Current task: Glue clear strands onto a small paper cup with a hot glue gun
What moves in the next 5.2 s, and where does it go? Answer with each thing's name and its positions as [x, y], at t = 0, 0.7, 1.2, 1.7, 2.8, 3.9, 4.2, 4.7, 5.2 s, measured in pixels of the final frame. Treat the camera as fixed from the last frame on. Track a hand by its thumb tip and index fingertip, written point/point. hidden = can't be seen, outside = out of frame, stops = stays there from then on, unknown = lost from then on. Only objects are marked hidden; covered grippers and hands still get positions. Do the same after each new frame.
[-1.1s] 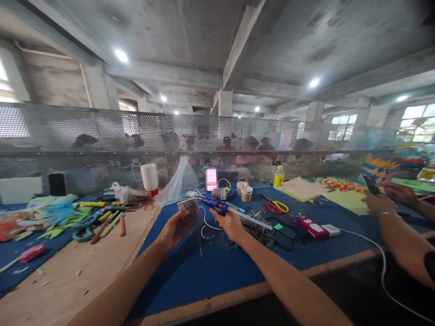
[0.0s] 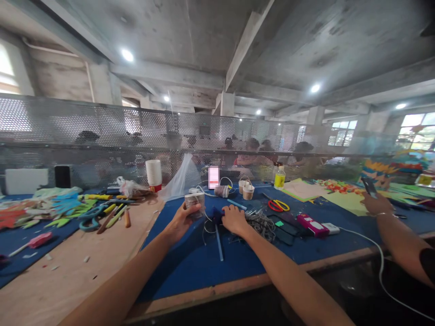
small paper cup wrapped in twine: [195, 205] [194, 203] [196, 205] hidden [200, 206] [202, 208] stops
right hand: [225, 215]/[223, 210] [204, 211]/[203, 209] [209, 202]/[209, 203] [216, 195]/[217, 198] [216, 194]/[217, 198] [216, 196]/[217, 200] stops

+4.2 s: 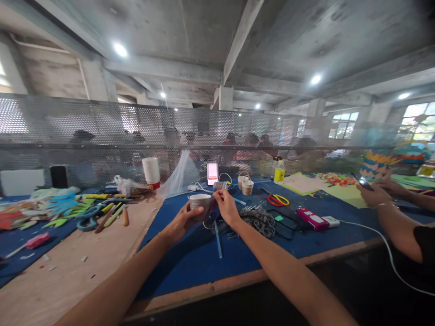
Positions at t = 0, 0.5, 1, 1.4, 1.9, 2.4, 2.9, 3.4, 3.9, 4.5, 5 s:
right hand: [214, 192]/[215, 196] [213, 193]/[214, 197] [213, 194]/[213, 198] [212, 194]/[213, 198] [213, 194]/[213, 198] [213, 195]/[213, 198] [212, 193]/[212, 198] [204, 199]/[206, 197] [201, 203]/[207, 197] [203, 204]/[206, 197] [206, 202]/[208, 202]

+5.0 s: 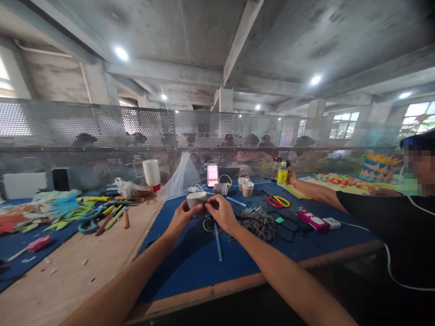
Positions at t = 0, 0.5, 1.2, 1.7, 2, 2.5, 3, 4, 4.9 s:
small paper cup wrapped in twine: [196, 202] [192, 202] [192, 202] [192, 202] [190, 201] [191, 202] [191, 202] [190, 201] [187, 202]
blue hot glue gun: [214, 219] [214, 219] [215, 215] [214, 212] [215, 199] [212, 199] [211, 198] [207, 202] [205, 204]
left hand: [201, 205]/[199, 199] [197, 201]/[196, 199] [196, 201]/[195, 200] [197, 201]/[196, 200] [196, 200]/[195, 199] stops
right hand: [206, 205]/[207, 204] [212, 201]/[210, 202] [223, 217]/[222, 212] [221, 217]/[222, 208] [221, 207]/[221, 197] [213, 203]/[214, 197] [208, 202]/[210, 201] [204, 207]/[207, 207] [203, 209]/[207, 210]

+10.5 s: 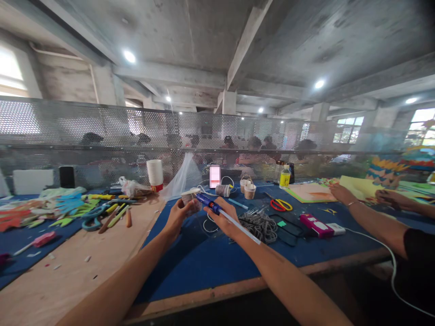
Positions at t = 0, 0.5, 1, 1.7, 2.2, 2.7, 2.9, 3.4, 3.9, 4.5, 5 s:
blue hot glue gun: [209, 204] [210, 203] [210, 203] [211, 203] [211, 203] [211, 203] [210, 202] [211, 202] [218, 199] [211, 212] [212, 213]
right hand: [205, 208]/[212, 210] [205, 207]/[211, 209] [205, 207]/[212, 210] [206, 207]/[212, 209] [206, 207]/[212, 209] [206, 206]/[212, 209] [206, 207]/[212, 210] [206, 206]/[211, 209] [223, 210]/[223, 202] [215, 212]/[213, 208] [203, 211]/[205, 212]

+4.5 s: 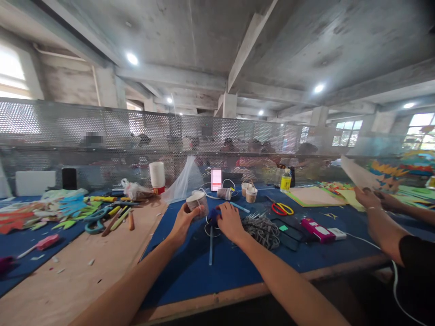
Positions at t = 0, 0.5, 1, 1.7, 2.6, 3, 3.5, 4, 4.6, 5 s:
small paper cup wrapped in twine: [196, 203] [200, 206] [203, 208] [204, 208] stops
left hand: [204, 206]/[199, 202] [207, 208]/[199, 205] [208, 209]/[204, 205] [209, 210]/[207, 205] [210, 211]/[208, 205] stops
right hand: [218, 216]/[216, 211] [207, 215]/[208, 216] [216, 203]/[214, 210] [218, 202]/[217, 211] stops

